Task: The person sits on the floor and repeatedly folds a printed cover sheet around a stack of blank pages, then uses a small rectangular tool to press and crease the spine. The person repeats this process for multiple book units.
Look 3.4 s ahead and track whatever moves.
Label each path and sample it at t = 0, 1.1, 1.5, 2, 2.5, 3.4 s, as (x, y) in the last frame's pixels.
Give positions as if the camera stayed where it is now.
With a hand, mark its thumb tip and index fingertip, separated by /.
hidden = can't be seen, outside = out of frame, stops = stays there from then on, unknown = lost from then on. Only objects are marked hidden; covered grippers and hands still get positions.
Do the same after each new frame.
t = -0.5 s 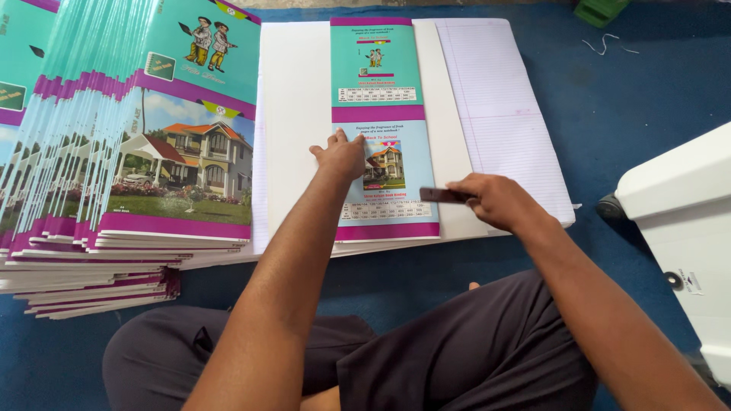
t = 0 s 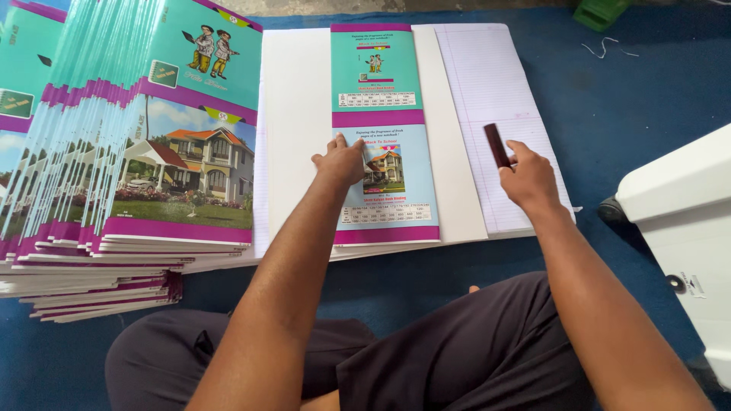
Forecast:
dark brown rectangular creasing tool: (498, 150) (509, 168) stops
folded notebook with teal and purple cover: (383, 134) (383, 134) (383, 134) (376, 129) (367, 116) (294, 117)
left hand: (356, 167)/(361, 138) (343, 173)/(354, 142) (347, 172)/(353, 157) (375, 165)/(368, 160) (408, 124)/(387, 127) (274, 93)/(263, 85)
right hand: (506, 170)/(509, 141) (437, 165)/(458, 148) (412, 188)/(438, 167) (413, 178)/(415, 169) (401, 165)/(393, 142) (393, 188)/(402, 159)

